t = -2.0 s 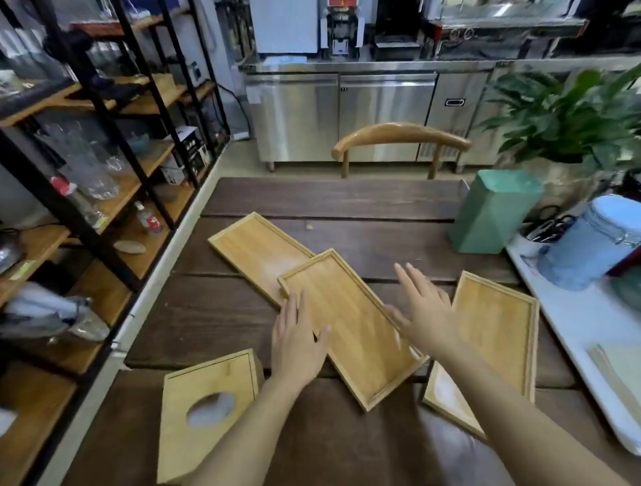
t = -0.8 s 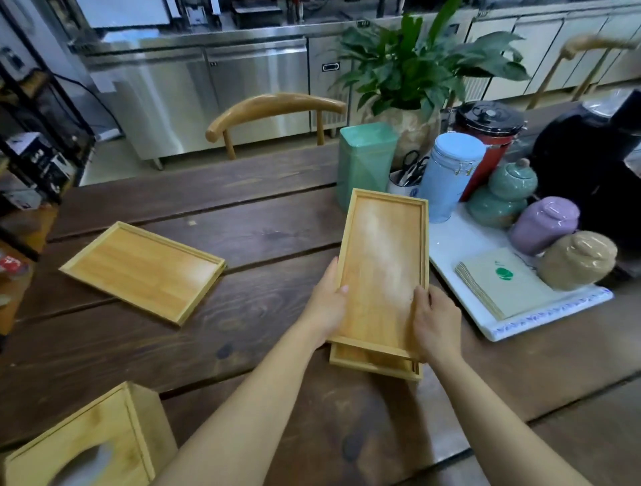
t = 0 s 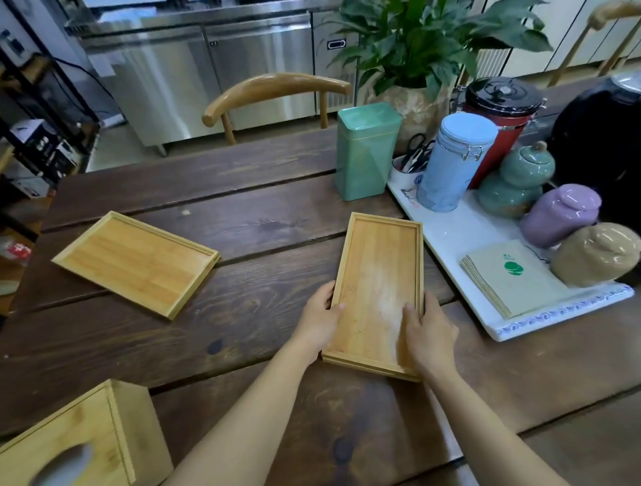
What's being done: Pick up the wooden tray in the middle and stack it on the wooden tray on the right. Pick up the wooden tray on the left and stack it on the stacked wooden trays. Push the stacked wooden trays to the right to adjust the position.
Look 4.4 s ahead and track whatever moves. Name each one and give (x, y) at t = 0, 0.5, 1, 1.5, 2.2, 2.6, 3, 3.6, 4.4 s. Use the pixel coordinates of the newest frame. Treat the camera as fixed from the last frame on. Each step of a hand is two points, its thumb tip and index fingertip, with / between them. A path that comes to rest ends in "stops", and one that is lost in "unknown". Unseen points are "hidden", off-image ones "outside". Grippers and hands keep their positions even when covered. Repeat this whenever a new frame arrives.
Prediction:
rectangular wooden tray: (379, 289) (385, 274) (385, 274) (385, 274) (385, 274) (385, 274) (385, 274) (373, 364) hidden
rectangular wooden tray: (137, 263) (137, 263) (141, 264) (170, 246) (378, 261) (381, 284) (378, 283) (380, 283) (380, 290)
left hand: (343, 301)/(340, 280) (166, 267)/(164, 272) (151, 255)/(162, 273) (126, 269)/(151, 282) (332, 278)/(337, 279) (339, 296)/(340, 288) (336, 292)/(326, 278) (352, 319)/(341, 299) (357, 232)/(360, 229)
right hand: (412, 304)/(411, 306) (260, 256)/(269, 239) (177, 265)/(202, 245) (207, 238)/(219, 256) (420, 300)/(423, 311) (422, 321)/(429, 328) (424, 304)/(427, 302) (405, 322)/(412, 298) (413, 232)/(407, 227)

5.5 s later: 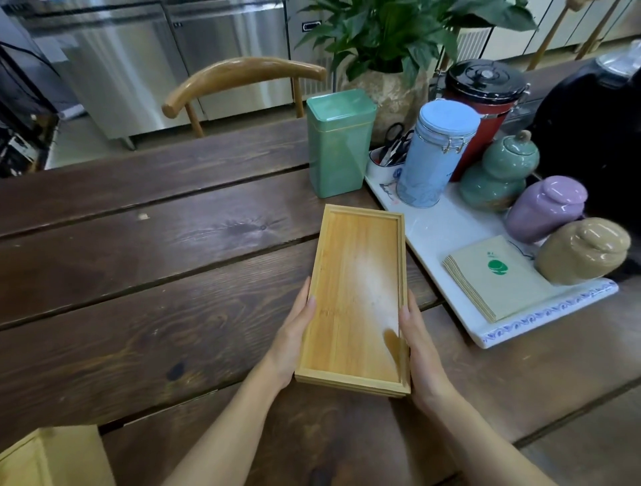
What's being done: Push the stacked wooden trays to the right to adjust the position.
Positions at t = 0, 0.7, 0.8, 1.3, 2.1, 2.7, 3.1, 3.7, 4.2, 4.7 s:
rectangular wooden tray: hidden (363, 292) (366, 285) (380, 271) (386, 261) (384, 265) (385, 266) (383, 268) (386, 266) (392, 265)
rectangular wooden tray: (357, 293) (362, 286) (365, 279) (378, 265) (386, 256) (385, 260) (386, 260) (387, 260) (389, 259) (394, 260)
rectangular wooden tray: hidden (361, 298) (364, 292) (377, 277) (383, 268) (382, 271) (383, 271) (380, 275) (384, 271) (389, 270)
left hand: (320, 290)/(315, 273) (322, 291)/(315, 267) (327, 288)/(318, 265) (344, 267)/(331, 244) (358, 264)/(332, 246) (368, 266)/(335, 247) (366, 264)/(336, 247) (283, 267)/(268, 254) (349, 225)/(339, 217) (333, 213)/(311, 209)
right hand: (399, 303)/(400, 279) (393, 297)/(403, 275) (398, 288)/(403, 264) (414, 264)/(411, 249) (437, 265)/(422, 252) (437, 272)/(428, 249) (438, 272)/(429, 247) (401, 228)/(406, 218) (391, 215)/(395, 216) (381, 194)/(376, 193)

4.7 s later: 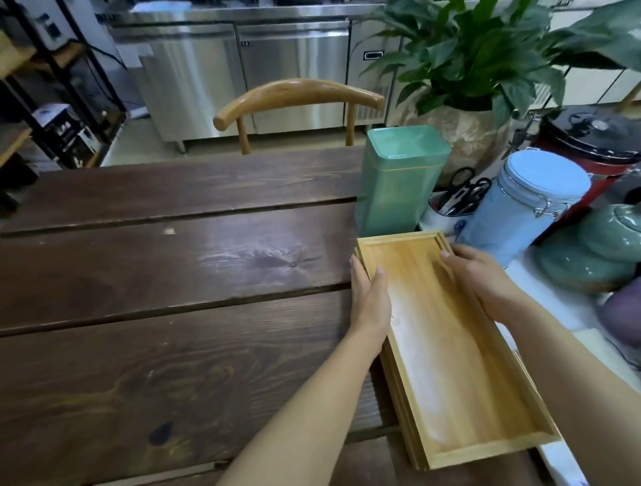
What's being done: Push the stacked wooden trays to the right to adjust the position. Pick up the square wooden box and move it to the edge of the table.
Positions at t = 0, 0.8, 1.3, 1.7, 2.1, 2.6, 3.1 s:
rectangular wooden tray: (448, 337) (417, 348) (417, 348) hidden hidden hidden hidden
left hand: (379, 264)/(352, 252) (265, 300)/(255, 279) outside outside outside unknown
right hand: (441, 251)/(433, 247) (337, 270)/(344, 252) outside/(7, 440) outside outside unknown

